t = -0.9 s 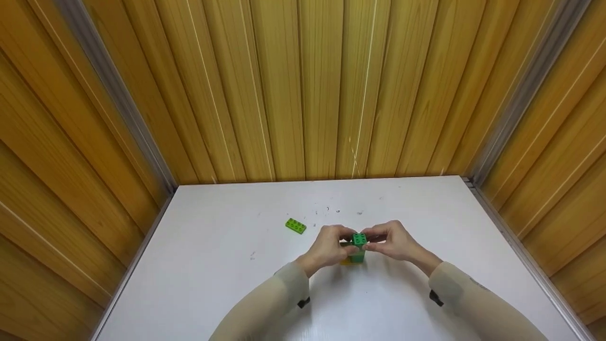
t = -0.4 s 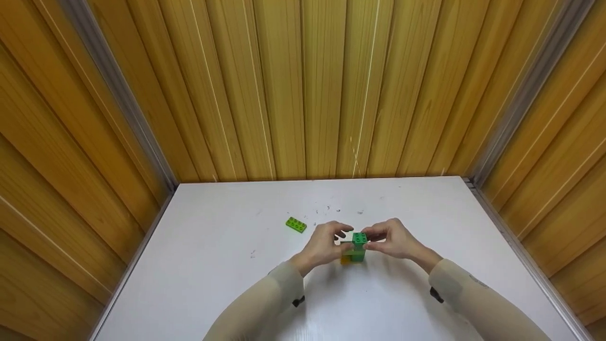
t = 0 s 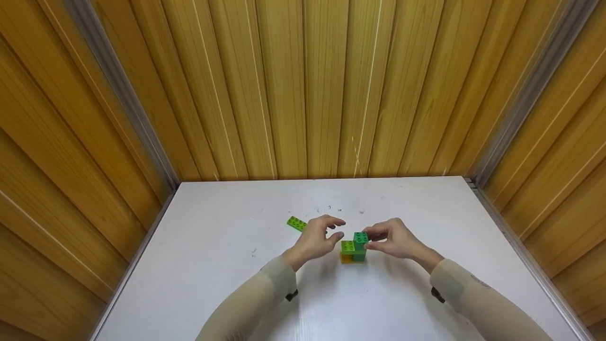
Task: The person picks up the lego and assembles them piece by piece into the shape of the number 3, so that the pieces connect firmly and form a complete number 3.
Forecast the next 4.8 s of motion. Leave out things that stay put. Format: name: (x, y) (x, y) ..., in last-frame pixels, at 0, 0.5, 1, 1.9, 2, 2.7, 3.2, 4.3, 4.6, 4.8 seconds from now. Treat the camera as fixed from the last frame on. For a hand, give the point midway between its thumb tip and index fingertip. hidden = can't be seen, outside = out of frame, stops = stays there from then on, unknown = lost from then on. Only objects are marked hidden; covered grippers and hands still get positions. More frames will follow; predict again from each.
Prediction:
lime green flat lego plate: (296, 224) (296, 224) (296, 224) (297, 225) (298, 224) (302, 226) (302, 224) (312, 217) (317, 218) (323, 219)
left hand: (350, 232) (337, 229) (320, 225) (305, 228) (306, 228) (305, 231) (305, 229) (318, 222) (323, 222) (329, 223)

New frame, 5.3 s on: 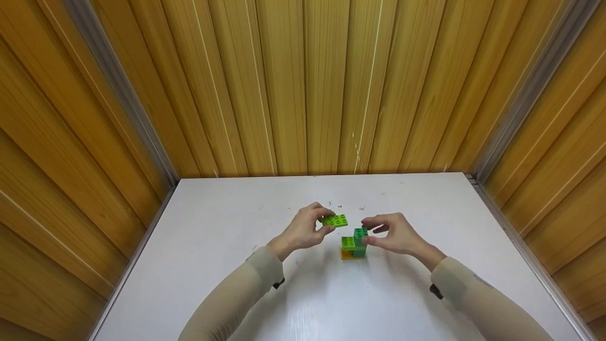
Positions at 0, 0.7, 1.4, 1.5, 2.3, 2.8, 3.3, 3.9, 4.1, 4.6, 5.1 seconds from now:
lime green flat lego plate: (335, 221) (352, 228) (355, 230) (356, 230) (356, 231) (354, 231) (354, 231) (354, 226) (354, 221) (347, 215) (342, 212)
green and yellow lego stack: (357, 245) (357, 245) (357, 245) (357, 245) (357, 245) (357, 245) (357, 245) (354, 246) (353, 243) (349, 237) (345, 232)
left hand: (341, 226) (359, 232) (362, 234) (361, 235) (361, 237) (358, 235) (351, 241) (348, 236) (348, 232) (344, 228) (338, 225)
right hand: (366, 235) (365, 230) (368, 233) (367, 234) (369, 236) (368, 237) (369, 238) (368, 240) (367, 238) (361, 229) (356, 224)

